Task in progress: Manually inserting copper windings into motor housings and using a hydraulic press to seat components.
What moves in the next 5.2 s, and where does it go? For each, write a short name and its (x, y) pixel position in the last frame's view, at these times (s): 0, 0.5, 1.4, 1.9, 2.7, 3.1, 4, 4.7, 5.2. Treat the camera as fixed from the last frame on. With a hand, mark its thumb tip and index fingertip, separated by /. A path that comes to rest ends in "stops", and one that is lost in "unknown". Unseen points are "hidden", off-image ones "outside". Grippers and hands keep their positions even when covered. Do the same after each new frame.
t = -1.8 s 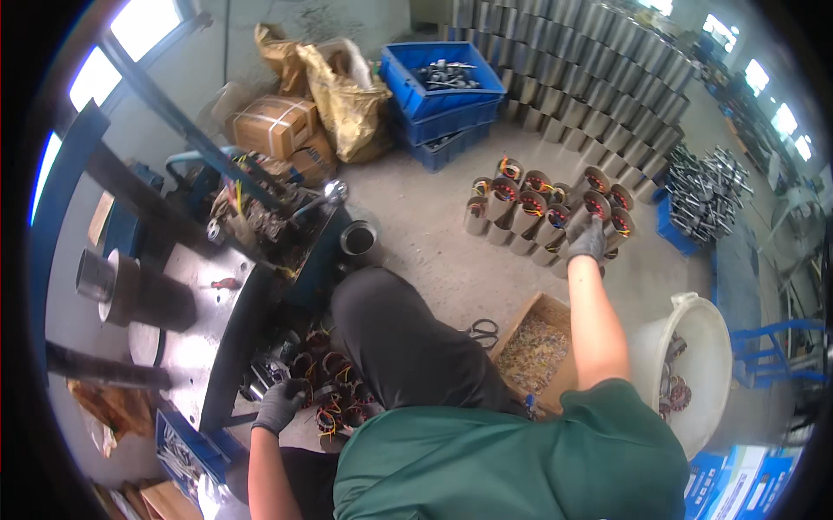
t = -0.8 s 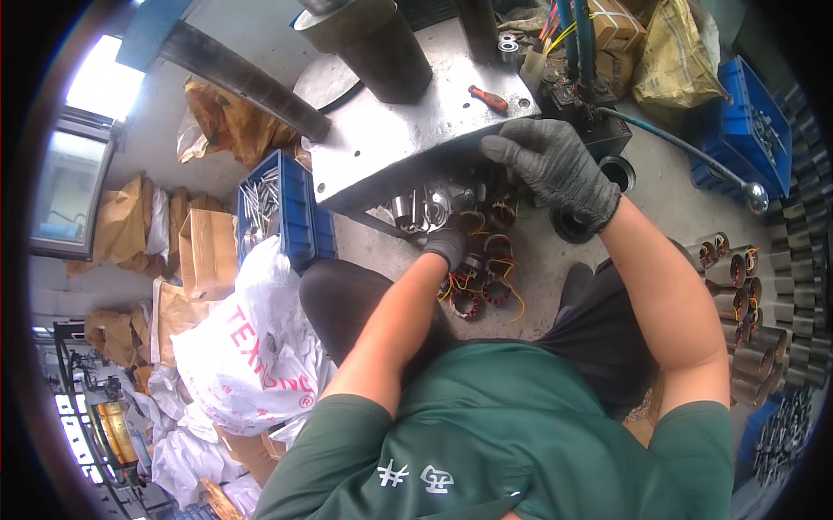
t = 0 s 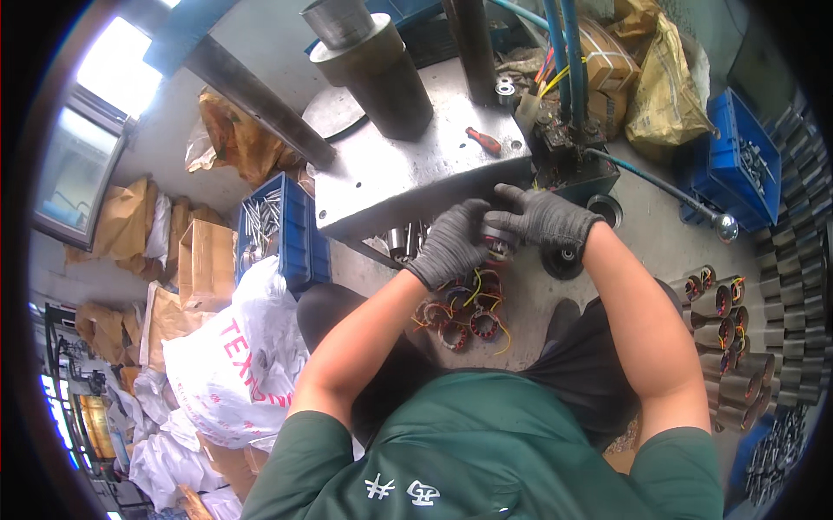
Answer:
copper-wound stator with colored leads: (496, 238) (468, 177) (468, 170) (457, 183) (486, 167) (479, 176) (474, 184) (468, 196) (457, 206)
left hand: (493, 243)/(490, 214) (464, 177)/(459, 129) (460, 186)/(462, 165) (452, 182)/(446, 154) (455, 187)/(451, 174) (466, 188)/(458, 171) (483, 215)/(483, 189) (477, 198)/(461, 179) (473, 207)/(463, 187)
right hand: (489, 224)/(499, 193) (498, 168)/(481, 165) (513, 159)/(474, 151) (487, 194)/(478, 159) (501, 169)/(486, 152) (520, 153)/(489, 157) (496, 190)/(480, 171) (468, 223)/(477, 164) (473, 250)/(458, 170)

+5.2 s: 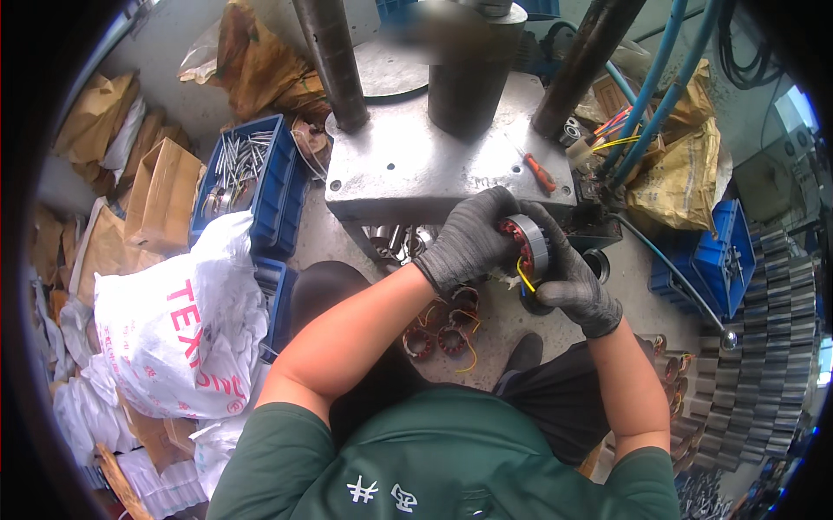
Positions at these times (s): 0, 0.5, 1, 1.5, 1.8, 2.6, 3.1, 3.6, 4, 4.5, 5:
copper-wound stator with colored leads: (525, 243) (529, 242) (550, 240) (595, 128) outside outside outside outside hidden hidden hidden
left hand: (517, 240)/(511, 214) (520, 244)/(516, 206) (541, 285)/(551, 207) (557, 176)/(565, 78) outside outside outside (332, 343)/(327, 340) (301, 390)/(293, 384) (274, 357)/(271, 354) (255, 377)/(255, 374)
right hand: (542, 301)/(527, 202) (512, 274)/(529, 206) (581, 210)/(542, 192) (603, 193)/(541, 182) (559, 194)/(530, 193) (539, 219)/(516, 200) (564, 237)/(540, 216) (573, 276)/(550, 230) (570, 251)/(549, 222) (558, 248)/(538, 225) (553, 269)/(536, 243)

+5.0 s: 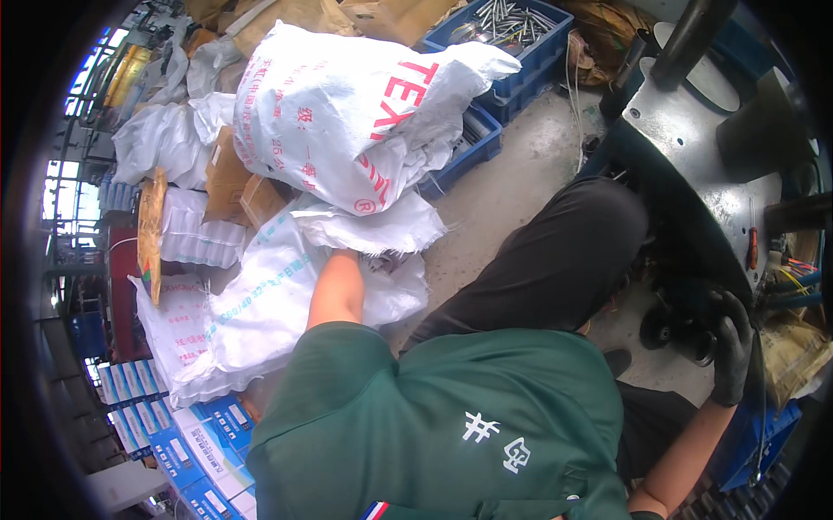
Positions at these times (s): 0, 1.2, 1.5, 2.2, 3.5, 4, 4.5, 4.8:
steel cylindrical motor housing: hidden (431, 236) (447, 207) (483, 224) (506, 183) stops
crumpled pale pink wrapping paper: hidden (443, 239) (478, 225) (510, 183) (528, 190) (520, 147) (524, 132) (535, 116)
left hand: (384, 199)/(382, 197) (433, 218)/(434, 213) (443, 196)/(446, 185) (488, 205)/(479, 178) (495, 231)/(485, 200) (367, 294)/(373, 278) (382, 281)/(383, 264) (394, 259)/(393, 242)
right hand: (725, 320)/(723, 293) (717, 336)/(717, 314) (715, 350)/(715, 338) (732, 351)/(736, 337) (518, 163)/(511, 146) (539, 127)/(541, 128) (547, 119)/(543, 116) (547, 135)/(544, 124)

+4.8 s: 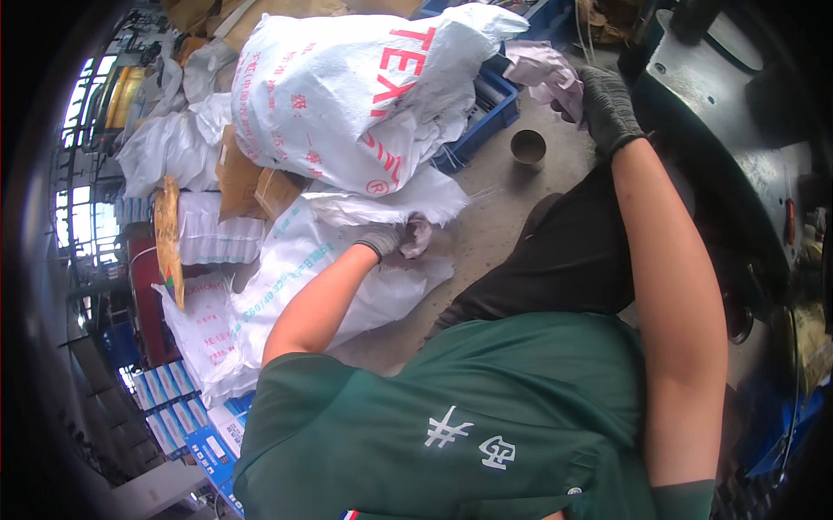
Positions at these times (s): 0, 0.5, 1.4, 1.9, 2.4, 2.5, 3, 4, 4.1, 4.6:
steel cylindrical motor housing: (411, 238) (481, 219) (486, 215) stops
steel cylindrical motor housing: hidden hidden hidden hidden (401, 232) (427, 234) (465, 229) hidden hidden (454, 227)
crumpled pale pink wrapping paper: (547, 77) (541, 89) (524, 130) (529, 107) (518, 117) (525, 116) (516, 146) (539, 105) (534, 108) (530, 154)
left hand: (413, 239)/(411, 221) (477, 212)/(484, 201) (489, 197)/(487, 185) (436, 209)/(432, 201) (404, 218)/(405, 214) (433, 224)/(432, 220) (464, 181)/(469, 168) (467, 234)/(472, 222) (459, 218)/(466, 207) (511, 120)/(502, 88)
right hand: (562, 94)/(557, 83) (568, 80)/(567, 82) (546, 104)/(545, 84) (555, 89)/(554, 56) (545, 88)/(536, 67) (553, 91)/(542, 68) (546, 129)/(522, 90) (564, 69)/(561, 65) (557, 68)/(550, 63) (520, 116)/(504, 101)

